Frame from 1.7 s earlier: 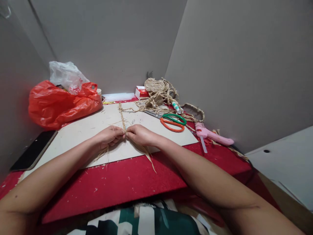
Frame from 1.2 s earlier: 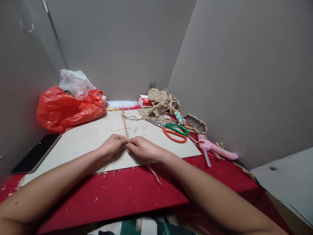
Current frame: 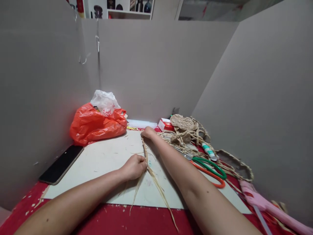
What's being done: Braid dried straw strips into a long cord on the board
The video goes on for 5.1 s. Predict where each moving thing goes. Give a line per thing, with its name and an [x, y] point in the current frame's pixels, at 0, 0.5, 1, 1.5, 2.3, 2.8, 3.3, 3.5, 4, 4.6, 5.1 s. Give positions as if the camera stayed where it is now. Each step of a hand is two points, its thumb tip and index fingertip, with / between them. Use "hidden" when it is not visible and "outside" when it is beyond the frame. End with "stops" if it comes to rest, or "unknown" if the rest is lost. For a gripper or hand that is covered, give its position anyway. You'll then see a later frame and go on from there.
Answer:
braided straw cord: [146, 157] [138, 139] [164, 145] [184, 186] [157, 156] [156, 159] [150, 158] [152, 156] [156, 165] stops
left hand: [147, 165]/[144, 170] [142, 148]/[141, 152] [158, 157]/[156, 160] [179, 231]/[186, 227] [148, 164]/[153, 167] [146, 162]/[149, 164] [135, 155]/[138, 160] [134, 149]/[136, 151] [137, 156]/[136, 162] [144, 161]/[149, 163] [143, 162]/[147, 165]
right hand: [142, 135]/[144, 134] [150, 123]/[153, 126] [186, 133]/[190, 136] [165, 140]/[168, 143] [150, 144]/[153, 146] [148, 153]/[149, 154] [157, 144]/[159, 153] [166, 140]/[168, 148] [165, 142]/[167, 147] [153, 152]/[152, 155] [151, 157]/[150, 158]

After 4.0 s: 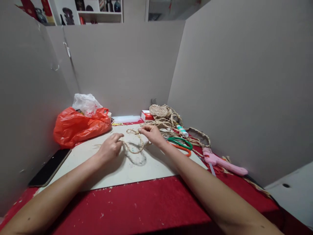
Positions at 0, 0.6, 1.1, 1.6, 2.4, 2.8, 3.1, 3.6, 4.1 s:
braided straw cord: [134, 150] [133, 150] [133, 152] [130, 155] [136, 147] [136, 154] [137, 154] [132, 148] [130, 143]
left hand: [118, 146]/[118, 151] [123, 149]/[128, 150] [123, 150]/[127, 152] [122, 151]/[124, 154] [126, 151]/[128, 153] [127, 153]/[126, 155] [127, 154]/[128, 159] [127, 153]/[128, 158] [129, 151]/[128, 157]
right hand: [138, 130]/[142, 134] [129, 139]/[129, 142] [129, 144]/[129, 146] [130, 144]/[129, 146] [136, 138]/[137, 139] [130, 148]/[130, 142] [131, 147]/[130, 142] [134, 145]/[132, 144] [134, 138]/[140, 143]

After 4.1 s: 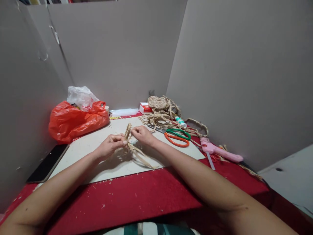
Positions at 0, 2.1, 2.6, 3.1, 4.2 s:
braided straw cord: [128, 136] [113, 86] [117, 113] [124, 128] [130, 124]
right hand: [133, 131]/[138, 136] [235, 15]/[211, 50] unknown

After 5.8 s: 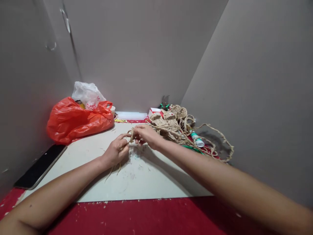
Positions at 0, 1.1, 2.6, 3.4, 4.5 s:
left hand: [127, 147]/[127, 152] [134, 136]/[134, 135] [132, 134]/[131, 136] [132, 137]/[131, 138] [132, 145]/[132, 146]
right hand: [135, 136]/[134, 136] [130, 122]/[131, 122] [128, 138]/[128, 138] [131, 137]/[134, 139] [130, 137]/[133, 137]

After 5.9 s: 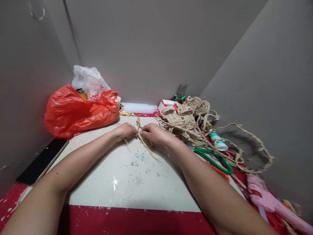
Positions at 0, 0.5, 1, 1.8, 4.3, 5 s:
flat dried straw strip: hidden hidden hidden hidden [79, 104] [56, 49]
left hand: [139, 133]/[136, 136] [139, 133]/[134, 135] [140, 132]/[137, 134] [134, 134]/[133, 137] [79, 112]/[82, 110] [69, 84]/[74, 85]

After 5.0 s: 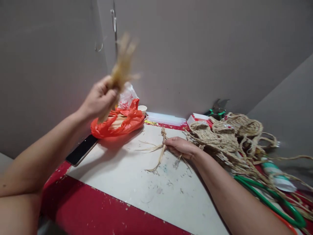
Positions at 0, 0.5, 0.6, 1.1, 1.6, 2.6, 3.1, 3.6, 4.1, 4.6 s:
flat dried straw strip: [120, 73] [122, 158] [122, 158] [122, 158] [122, 158] [130, 162] [127, 160] [124, 158] [124, 158] [119, 156]
red plastic bag: [119, 124] [119, 124] [119, 124] [121, 113] stops
left hand: [118, 94]/[120, 94] [116, 149]/[118, 144] [116, 144]/[117, 136] [126, 110]/[122, 107] [123, 118]/[120, 115] [120, 162]/[124, 161] unknown
right hand: [162, 142]/[165, 148] [162, 142]/[166, 148] [162, 142]/[165, 148] [162, 142]/[167, 148] [162, 143]/[168, 149] [163, 143]/[168, 148] [163, 142]/[167, 147] [165, 140]/[172, 142] stops

